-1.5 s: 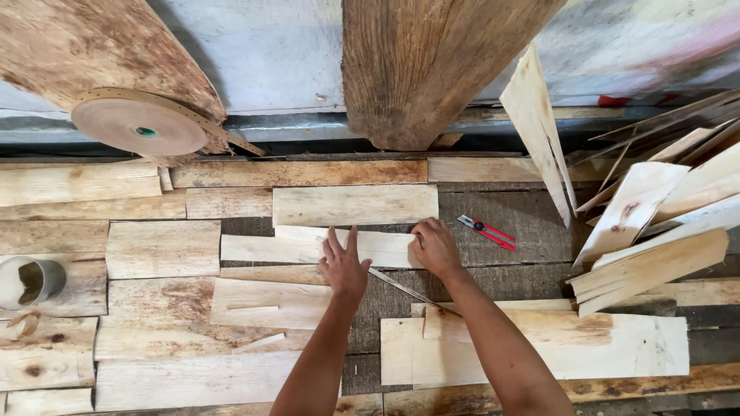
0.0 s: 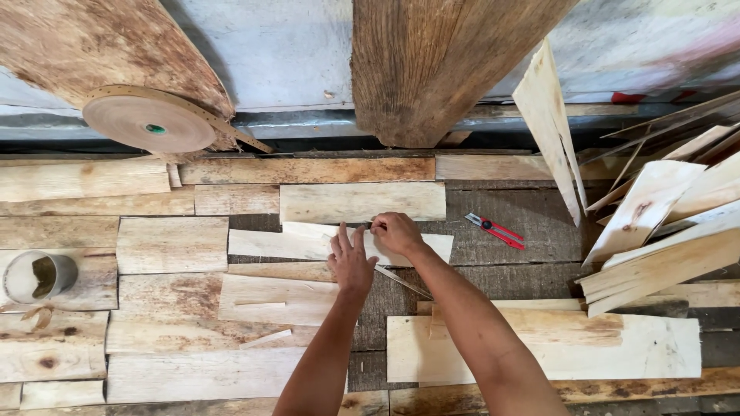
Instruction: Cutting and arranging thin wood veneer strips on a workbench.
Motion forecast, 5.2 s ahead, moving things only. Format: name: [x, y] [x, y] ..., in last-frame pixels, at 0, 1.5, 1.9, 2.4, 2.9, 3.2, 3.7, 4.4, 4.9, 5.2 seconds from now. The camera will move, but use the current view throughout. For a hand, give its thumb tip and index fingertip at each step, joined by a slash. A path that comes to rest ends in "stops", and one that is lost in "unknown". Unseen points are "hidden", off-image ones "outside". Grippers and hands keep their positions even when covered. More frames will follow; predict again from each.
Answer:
long thin veneer sliver: [405, 284] [380, 269] [370, 281] [355, 376] hidden hidden hidden hidden hidden hidden
left hand: [376, 261]/[360, 228] [362, 259]/[356, 242] [356, 280]/[355, 274] [353, 337]/[348, 336] [301, 369]/[297, 362] [261, 389]/[257, 382] [272, 365]/[269, 359] [291, 307]/[285, 288] [285, 266]/[279, 240] [283, 265]/[280, 240]
right hand: [372, 231]/[374, 233] [381, 273]/[386, 265] [375, 294]/[374, 291] [360, 391]/[362, 380] outside outside [303, 376]/[302, 361] [335, 293]/[335, 274] [344, 277]/[336, 241] [342, 273]/[333, 237]

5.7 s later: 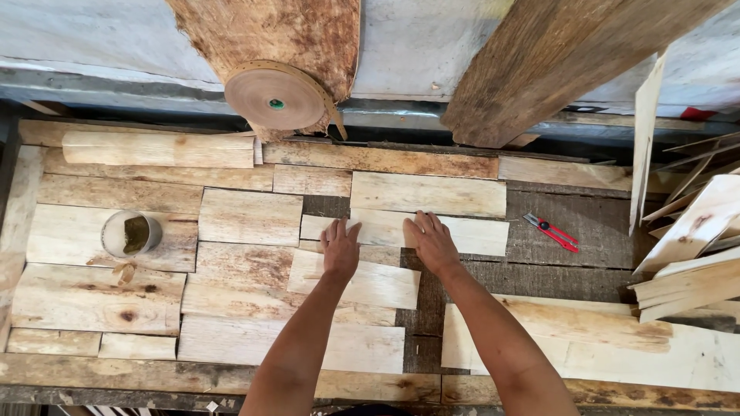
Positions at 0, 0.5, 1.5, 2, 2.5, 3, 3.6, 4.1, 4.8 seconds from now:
left hand: [359, 245]/[359, 223] [359, 245]/[359, 224] [358, 244]/[359, 224] [357, 245]/[359, 225] [357, 244]/[359, 225] [358, 245]/[361, 226] [346, 243]/[347, 226] [342, 239]/[343, 223] [320, 295]/[320, 280]
right hand: [419, 249]/[408, 219] [420, 246]/[409, 218] [416, 249]/[410, 219] [416, 247]/[409, 217] [414, 249]/[408, 218] [415, 250]/[409, 219] [416, 249]/[410, 219] [416, 245]/[413, 220] [355, 318]/[351, 308]

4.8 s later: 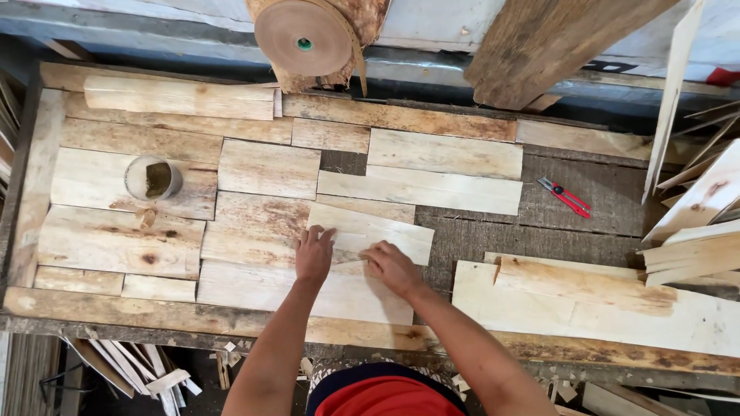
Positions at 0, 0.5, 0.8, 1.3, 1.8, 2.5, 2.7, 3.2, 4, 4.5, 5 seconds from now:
long pale veneer strip: [674, 92] [674, 92] [674, 92] [674, 92] [674, 92] [674, 92] [674, 92] [674, 92] [674, 92] [674, 92] [647, 98]
small pale veneer scrap: hidden [351, 265] [360, 263] [379, 271] [408, 310] hidden hidden hidden hidden hidden hidden
small tan veneer scrap: hidden [325, 243] [337, 227] [367, 266] [404, 305] hidden hidden hidden hidden hidden hidden
left hand: [333, 243]/[334, 229] [331, 242]/[329, 240] [343, 241]/[340, 236] [381, 282]/[380, 283] [415, 279]/[402, 287] [441, 305]/[441, 287] [444, 307]/[443, 287] [442, 309]/[445, 291] [457, 268]/[454, 261] [490, 203]/[486, 212] [509, 195]/[502, 202]
right hand: [367, 265]/[363, 257] [356, 271]/[360, 269] [377, 269]/[378, 267] [382, 278]/[382, 277] [415, 312]/[413, 307] [463, 319]/[460, 311] [463, 313]/[461, 307] [432, 364]/[433, 365] [488, 259]/[482, 262] [617, 162]/[596, 157] [642, 139]/[632, 136]

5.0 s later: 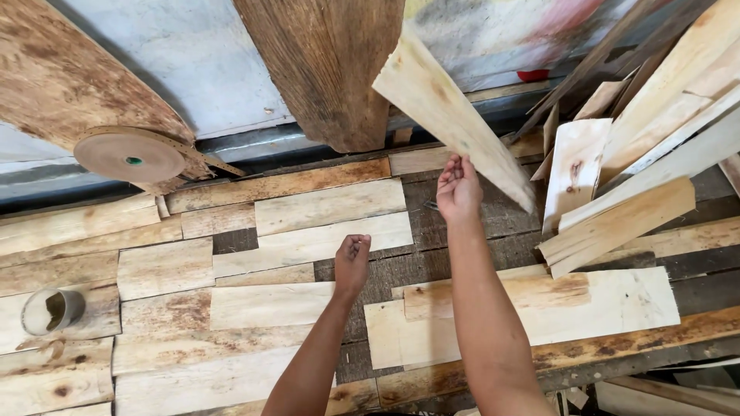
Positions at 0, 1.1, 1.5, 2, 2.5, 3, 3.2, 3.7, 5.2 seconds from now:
red utility knife: [432, 206] [432, 206] [432, 206] [439, 241] [410, 275] [285, 284] [260, 279] [250, 277] [274, 252]
long pale veneer strip: [456, 121] [395, 224] [386, 219] [374, 234] [361, 263] [322, 290] [308, 289] [294, 285] [312, 253]
narrow tapered veneer strip: hidden hidden hidden hidden hidden hidden hidden [339, 309] [321, 332]
left hand: [368, 237]/[369, 244] [331, 249]/[336, 252] [321, 248]/[330, 251] [314, 261]/[323, 260] [300, 287]/[308, 289] [267, 301]/[277, 302] [250, 306]/[263, 306] [244, 309]/[255, 311] [225, 267]/[219, 251]
right hand: [469, 155]/[461, 155] [411, 242]/[414, 227] [436, 227]/[444, 207] [439, 244]/[451, 236] [409, 278]/[417, 274] [298, 285]/[291, 261] [266, 281]/[281, 275] [256, 280]/[273, 272] [288, 267]/[287, 245]

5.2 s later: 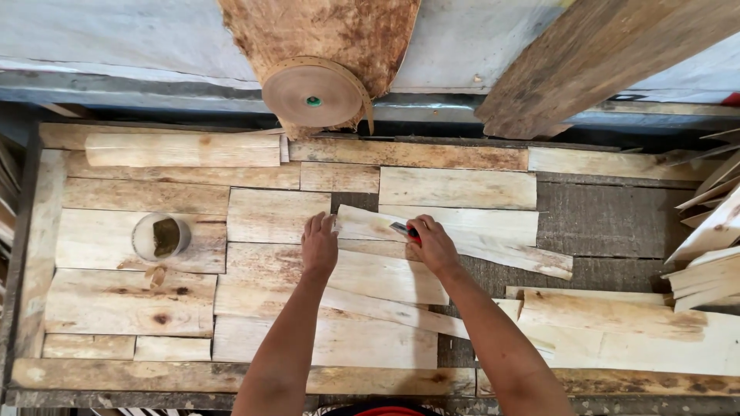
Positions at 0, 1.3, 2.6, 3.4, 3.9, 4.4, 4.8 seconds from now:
red utility knife: [410, 232] [405, 213] [411, 261] [510, 303] [534, 290] [514, 299] [502, 295]
long pale veneer strip: [456, 242] [458, 213] [398, 271] [372, 299] [375, 284] [367, 287] [367, 286]
left hand: [336, 234]/[333, 215] [335, 236]/[340, 213] [389, 220]/[386, 208] [435, 280]/[443, 269] [465, 294]/[473, 277] [471, 295]/[469, 278] [463, 295]/[473, 272]
right hand: [408, 247]/[410, 224] [407, 223]/[400, 201] [396, 263]/[415, 235] [507, 311]/[519, 295] [528, 295]/[539, 283] [510, 308]/[517, 287] [502, 316]/[509, 286]

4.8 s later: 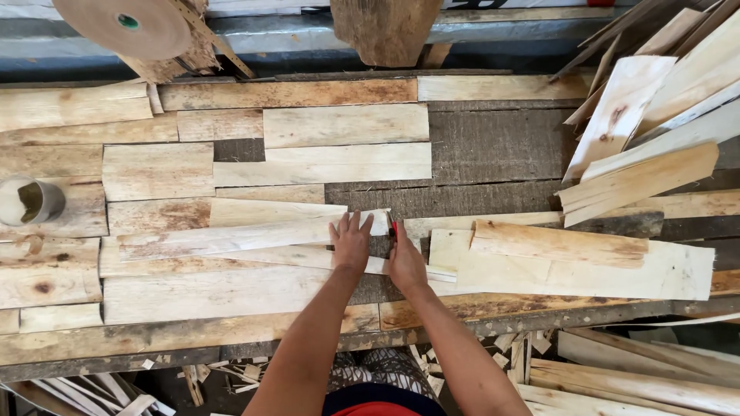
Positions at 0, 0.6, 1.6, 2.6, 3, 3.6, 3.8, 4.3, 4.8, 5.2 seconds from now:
red utility knife: [394, 230] [385, 226] [383, 226] [385, 243] [389, 233] [385, 222] [385, 222] [384, 225] [385, 231] [385, 239]
right hand: [395, 250]/[403, 221] [387, 248]/[394, 211] [381, 245]/[393, 213] [382, 263]/[393, 234] [390, 253]/[396, 221] [388, 243]/[393, 212] [388, 241]/[393, 210] [388, 246]/[391, 216] [390, 256]/[393, 223] [385, 265]/[393, 233]

